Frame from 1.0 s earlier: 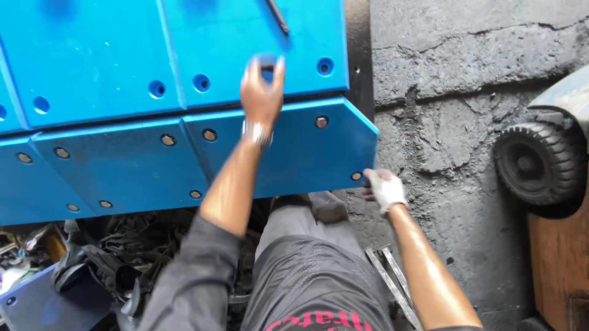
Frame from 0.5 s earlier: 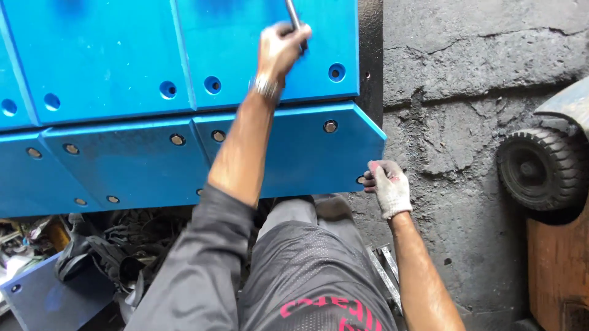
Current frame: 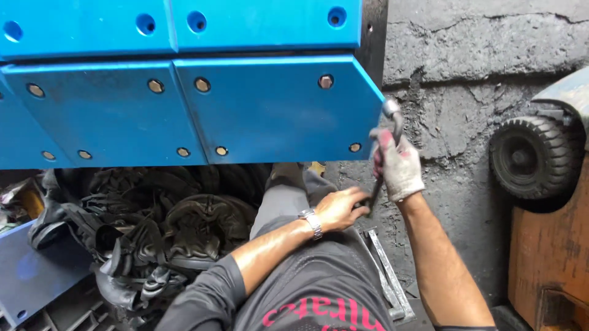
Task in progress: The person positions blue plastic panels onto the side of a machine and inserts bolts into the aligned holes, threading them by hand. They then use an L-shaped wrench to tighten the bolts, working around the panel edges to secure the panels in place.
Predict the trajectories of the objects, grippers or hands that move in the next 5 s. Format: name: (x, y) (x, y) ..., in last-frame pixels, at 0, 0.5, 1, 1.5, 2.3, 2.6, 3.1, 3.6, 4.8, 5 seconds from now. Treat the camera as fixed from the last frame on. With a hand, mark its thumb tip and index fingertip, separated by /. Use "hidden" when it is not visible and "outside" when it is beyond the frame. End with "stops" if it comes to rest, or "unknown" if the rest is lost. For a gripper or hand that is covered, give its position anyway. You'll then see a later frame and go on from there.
L-shaped metal socket wrench: (384, 158) (414, 145) (401, 109) (396, 154) (407, 147) (315, 151) (365, 179) (363, 203) (400, 103) (395, 75)
hex-head bolt: (354, 147) (359, 140) (353, 141) (352, 136) (361, 134) (341, 146) (350, 149) (340, 170) stops
hex-head bolt: (326, 82) (326, 82) (326, 82) (326, 82) (326, 82) (326, 82) (326, 82) (326, 82) (303, 110) (302, 116)
left hand: (367, 210)/(365, 195) (312, 203)/(307, 199) (313, 207)/(309, 204) (308, 205)/(307, 202) (288, 206)/(290, 205) (292, 204)/(294, 205) (294, 202)/(297, 202) (320, 98)/(312, 88) (294, 155)/(292, 152) (309, 197)/(307, 195)
right hand: (378, 136)/(372, 136) (369, 159)/(385, 155) (371, 143)/(378, 137) (367, 155)/(382, 152) (428, 141)/(435, 148) (287, 166)/(292, 149) (353, 186)/(359, 190) (364, 190)/(358, 201) (332, 126)/(347, 114) (337, 123)/(346, 110)

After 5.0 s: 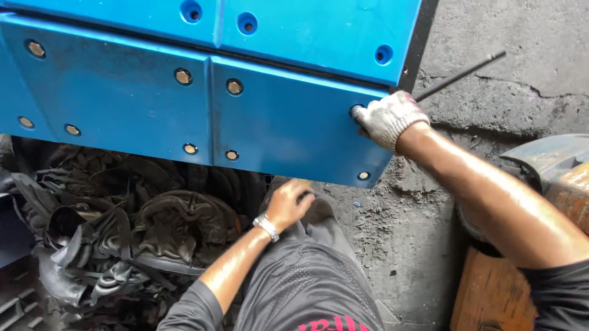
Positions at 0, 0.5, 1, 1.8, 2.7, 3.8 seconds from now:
L-shaped metal socket wrench: (425, 94) (379, 145) (357, 78) (323, 82) (410, 139) (408, 141)
hex-head bolt: (356, 111) (364, 108) (382, 103) (346, 121) (357, 142) (345, 137)
left hand: (312, 195)/(309, 193) (335, 184)/(331, 176) (339, 48)/(351, 36) (250, 211)/(248, 206) (263, 205)/(263, 201) (270, 214)/(269, 209)
right hand: (359, 127)/(368, 117) (364, 115)/(366, 125) (324, 117)/(330, 115) (329, 37)/(293, 47) (416, 102)/(432, 123) (419, 153)/(440, 150)

